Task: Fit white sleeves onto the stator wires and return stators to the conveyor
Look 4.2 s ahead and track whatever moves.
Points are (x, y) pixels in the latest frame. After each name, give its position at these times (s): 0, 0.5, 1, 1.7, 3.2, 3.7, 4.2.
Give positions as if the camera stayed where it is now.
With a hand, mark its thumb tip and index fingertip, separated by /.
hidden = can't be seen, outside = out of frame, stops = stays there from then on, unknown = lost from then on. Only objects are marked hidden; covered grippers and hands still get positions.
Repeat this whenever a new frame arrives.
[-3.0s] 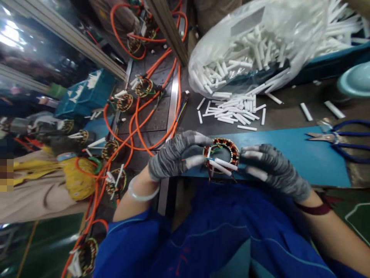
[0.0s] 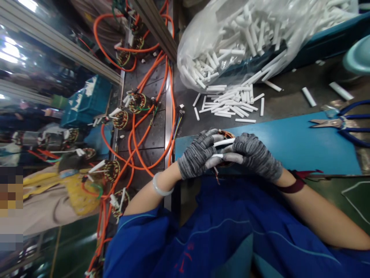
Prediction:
copper-wound stator with orange cord: (224, 145) (224, 145) (223, 149) (209, 141) (208, 143) (149, 165) (118, 201)
white sleeve: (309, 97) (309, 97) (284, 125) (258, 155) (229, 156) hidden hidden
left hand: (219, 159)/(225, 150) (221, 157)/(227, 149) (228, 174)/(232, 145) (224, 154)/(215, 134) (221, 159)/(221, 148) (167, 168)/(154, 157) (168, 173)/(160, 160)

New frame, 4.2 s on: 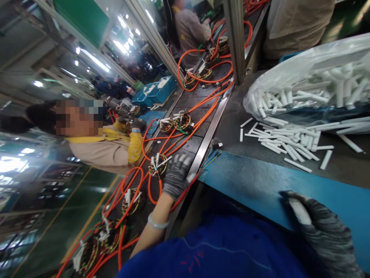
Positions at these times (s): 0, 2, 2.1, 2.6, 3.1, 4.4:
copper-wound stator with orange cord and green wire: (183, 121) (248, 176) (247, 174) (251, 173) stops
left hand: (190, 174)/(189, 160) (230, 162)/(245, 142) (229, 143)/(245, 128) (217, 167)/(219, 164) (239, 175)/(252, 167) (252, 181)/(244, 183)
right hand: (294, 208)/(285, 196) (245, 195)/(236, 181) (240, 191)/(233, 178) (267, 193)/(256, 190) (267, 196)/(265, 182) (256, 185)/(255, 183)

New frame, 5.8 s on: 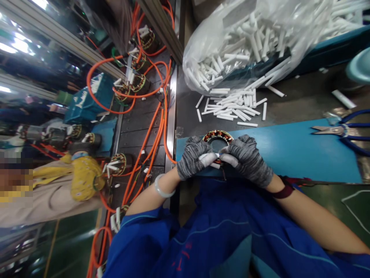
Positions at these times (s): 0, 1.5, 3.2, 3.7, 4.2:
copper-wound stator with orange cord and green wire: (218, 148) (226, 149) hidden (218, 139) (218, 138)
white sleeve: (265, 111) (265, 111) (271, 122) (253, 156) (238, 148)
right hand: (220, 156)/(221, 153) (240, 158)/(231, 153) (268, 131)/(272, 126) (255, 155)/(253, 160) (241, 152)/(236, 145)

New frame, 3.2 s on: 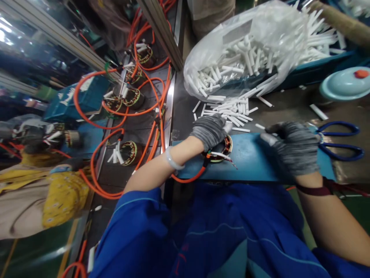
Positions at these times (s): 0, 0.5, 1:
white sleeve: (262, 128) (248, 159) (234, 151)
right hand: (260, 137)/(263, 132) (249, 158)/(247, 164) (236, 156)/(231, 149)

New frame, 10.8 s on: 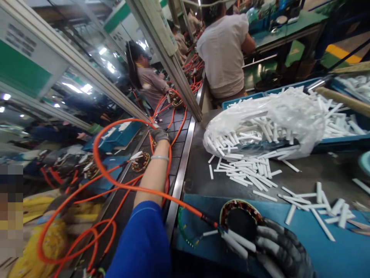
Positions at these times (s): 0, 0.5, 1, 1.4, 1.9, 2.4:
copper-wound stator with orange cord and green wire: (241, 226) (244, 231) (249, 231) (249, 227) (250, 228) (253, 232)
right hand: (262, 248)/(259, 243) (263, 245)/(257, 241) (279, 256)/(270, 248) (262, 244)/(260, 235) (274, 252)/(266, 228) (269, 245)/(281, 245)

